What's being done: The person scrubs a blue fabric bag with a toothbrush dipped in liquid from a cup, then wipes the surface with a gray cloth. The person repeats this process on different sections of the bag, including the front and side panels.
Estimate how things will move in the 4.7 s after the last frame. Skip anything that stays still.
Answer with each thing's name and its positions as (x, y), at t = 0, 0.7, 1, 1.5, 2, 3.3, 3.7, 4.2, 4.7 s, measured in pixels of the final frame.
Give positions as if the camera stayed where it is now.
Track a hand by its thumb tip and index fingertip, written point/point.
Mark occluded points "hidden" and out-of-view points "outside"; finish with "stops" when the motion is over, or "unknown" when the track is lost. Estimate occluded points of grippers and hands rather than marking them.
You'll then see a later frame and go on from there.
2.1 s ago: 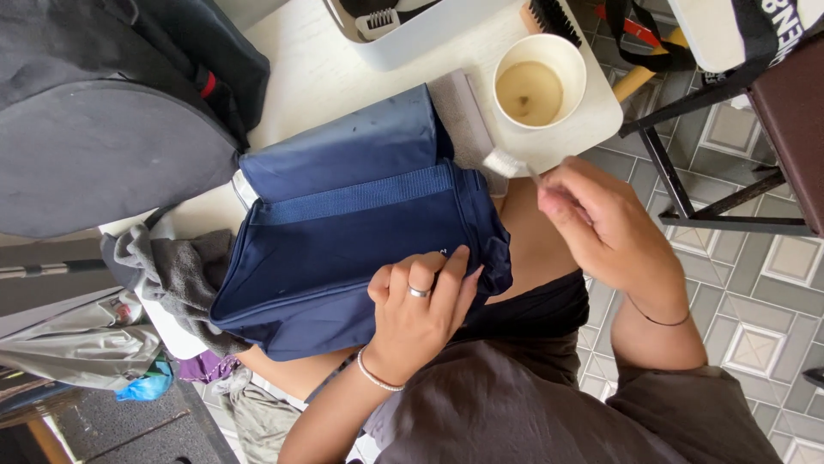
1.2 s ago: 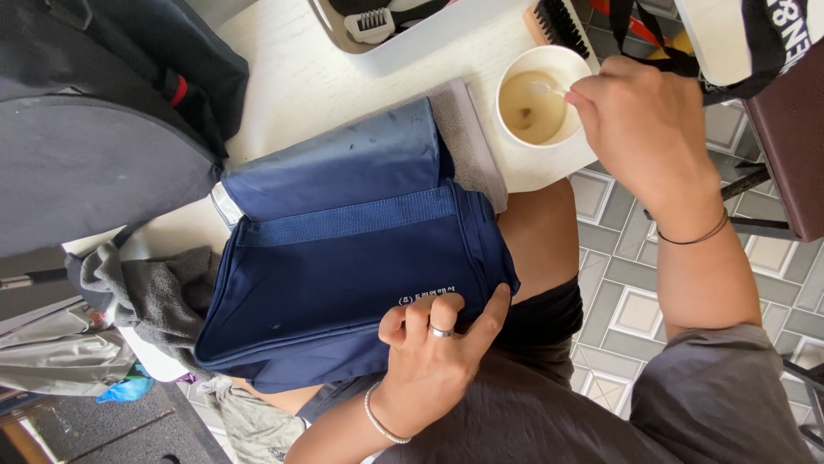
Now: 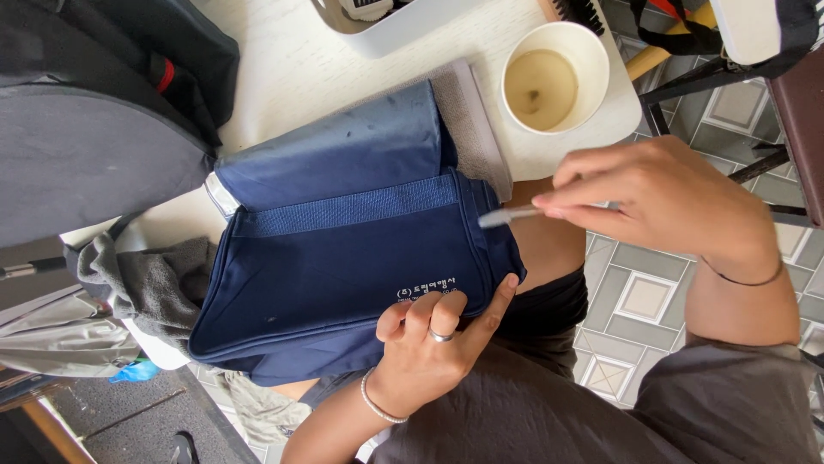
blue fabric bag: (354, 240) (358, 239) (357, 242) (355, 243) (356, 242) (360, 247) (367, 255) (380, 322) outside
clear toothbrush: (534, 209) (533, 218) (530, 223) (511, 191) (526, 166) (534, 220) (546, 217) (512, 229) (281, 304)
left hand: (467, 303)/(512, 282) (442, 297)/(468, 292) (455, 296)/(468, 293) (452, 295)/(465, 293) (452, 298)/(465, 299) (460, 273)/(468, 262) (466, 263)/(478, 254) (368, 323)/(372, 300) outside
right hand: (557, 212)/(546, 215) (551, 221)/(535, 216) (545, 229)/(530, 228) (516, 192)/(529, 191) (543, 166)/(540, 175) (547, 228)/(530, 220) (553, 219)/(543, 217) (524, 244)/(514, 229) (310, 394)/(295, 313)

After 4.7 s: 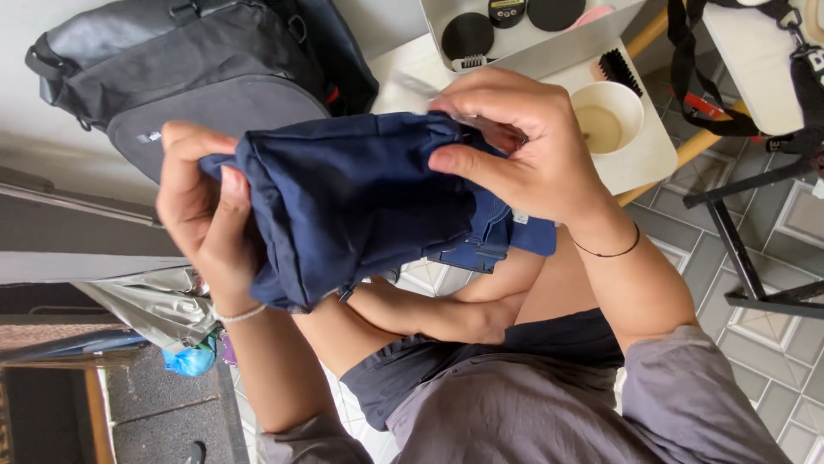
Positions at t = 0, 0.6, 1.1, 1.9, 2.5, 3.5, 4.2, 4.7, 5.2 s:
blue fabric bag: (373, 200) (369, 178) (357, 186) (377, 207) (382, 198) (342, 205) (385, 194) (406, 184) (393, 191)
clear toothbrush: (435, 95) (463, 76) (386, 155) (402, 194) (416, 201) (443, 195) (633, 129) (601, 120) (637, 125)
left hand: (231, 171)/(240, 149) (305, 221)/(267, 172) (318, 211)/(293, 164) (329, 244)/(315, 241) (336, 257)/(326, 255) (305, 241)/(295, 221) (305, 245)/(302, 202) (394, 220)/(325, 195) (380, 220)/(317, 190)
right hand: (430, 159)/(435, 112) (425, 108)/(428, 101) (413, 145)/(388, 142) (427, 185)/(403, 182) (437, 192)/(420, 189) (468, 191)/(449, 188) (639, 129)/(636, 121) (607, 118)/(615, 141) (649, 122)/(643, 129)

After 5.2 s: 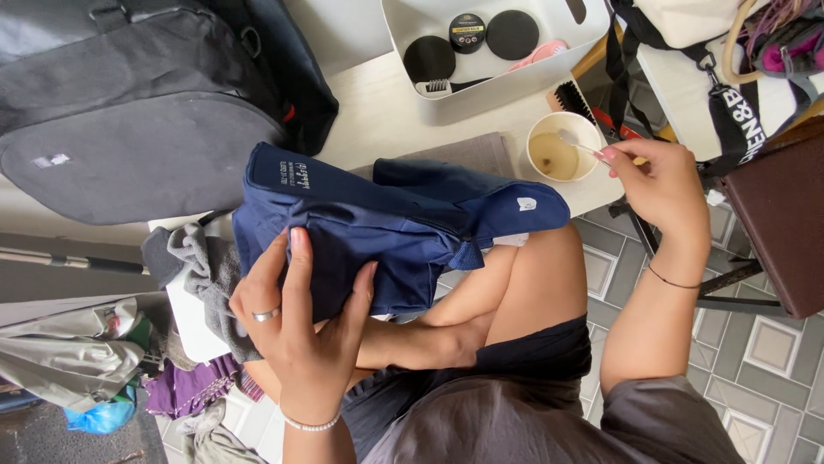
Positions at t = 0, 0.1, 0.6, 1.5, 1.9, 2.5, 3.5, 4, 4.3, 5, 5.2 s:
blue fabric bag: (384, 232) (375, 234) (357, 227) (364, 223) (367, 221) (369, 212) (363, 208) (358, 207) (357, 207) (351, 206) (344, 210)
clear toothbrush: (597, 153) (596, 148) (446, 218) (471, 227) (474, 223) (465, 238) (458, 227) (460, 218) (443, 222) (439, 213) (450, 212)
left hand: (368, 263)/(298, 237) (361, 259)/(295, 230) (351, 246)/(289, 207) (356, 240)/(295, 205) (357, 236)/(296, 200) (323, 223)/(256, 171) (327, 221)/(257, 167) (329, 222)/(261, 172) (324, 226)/(268, 173) (290, 245)/(261, 195) (274, 250)/(250, 200)
right hand: (608, 151)/(601, 157) (610, 150)/(597, 150) (469, 218)/(459, 209) (494, 232)/(484, 220) (491, 224)/(483, 215) (487, 239)/(477, 235) (476, 226)/(470, 222) (477, 219)/(471, 216) (458, 233)/(454, 224) (455, 221)/(448, 209) (463, 217)/(465, 211)

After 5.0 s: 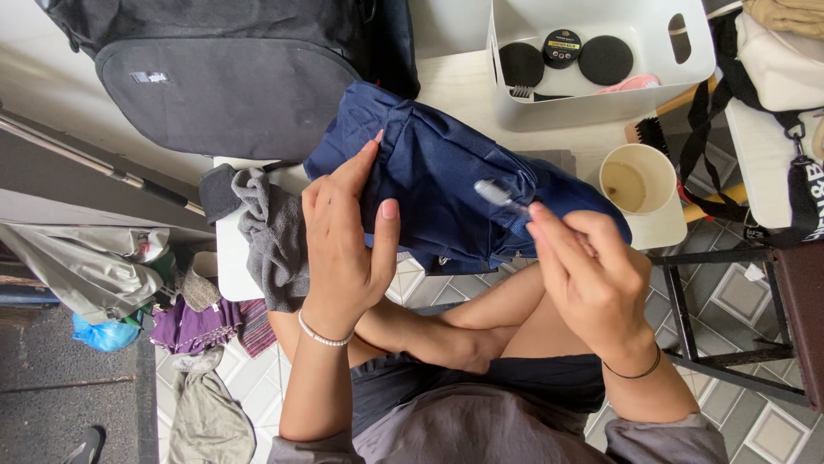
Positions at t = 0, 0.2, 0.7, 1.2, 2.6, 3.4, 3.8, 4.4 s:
blue fabric bag: (453, 180) (446, 182) (437, 183) (449, 180) (463, 182) (449, 178) (443, 177) (425, 218)
clear toothbrush: (525, 210) (537, 211) (464, 245) (480, 241) (492, 245) (478, 227) (480, 226) (553, 203)
left hand: (387, 203)/(372, 150) (372, 205)/(362, 152) (370, 245)/(388, 167) (390, 223)/(390, 161) (407, 187)/(413, 152) (417, 173)/(409, 176) (413, 175)/(401, 186) (449, 288)/(421, 275)
right hand: (537, 222)/(537, 207) (548, 220)/(555, 213) (483, 250)/(478, 242) (499, 244)/(496, 237) (508, 250)/(503, 247) (504, 233)/(491, 230) (504, 224)/(492, 225) (543, 199)/(544, 196)

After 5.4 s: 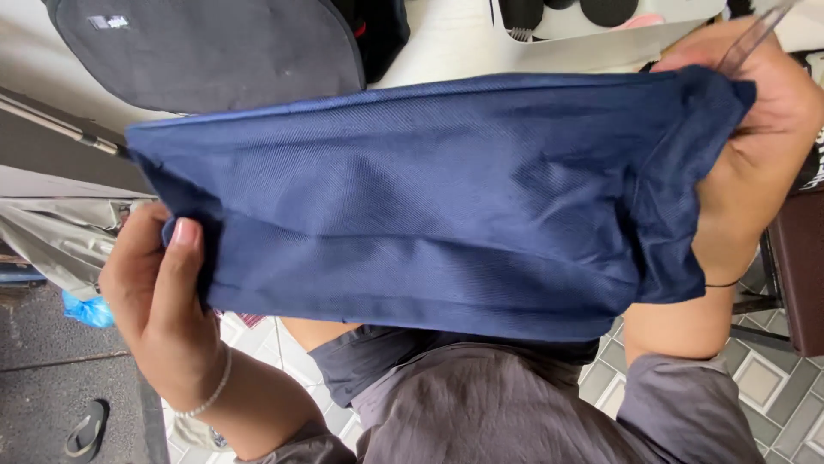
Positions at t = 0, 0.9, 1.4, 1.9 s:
blue fabric bag: (431, 206) (433, 143) (426, 150) (449, 144)
clear toothbrush: (752, 39) (565, 123) (621, 130) (633, 150)
left hand: (185, 226)/(197, 252) (327, 237)/(337, 224) (361, 230)/(346, 212) (392, 216)/(360, 186)
right hand: (662, 64)/(653, 81) (534, 148)/(572, 153) (563, 162)/(588, 175) (611, 170)/(622, 175)

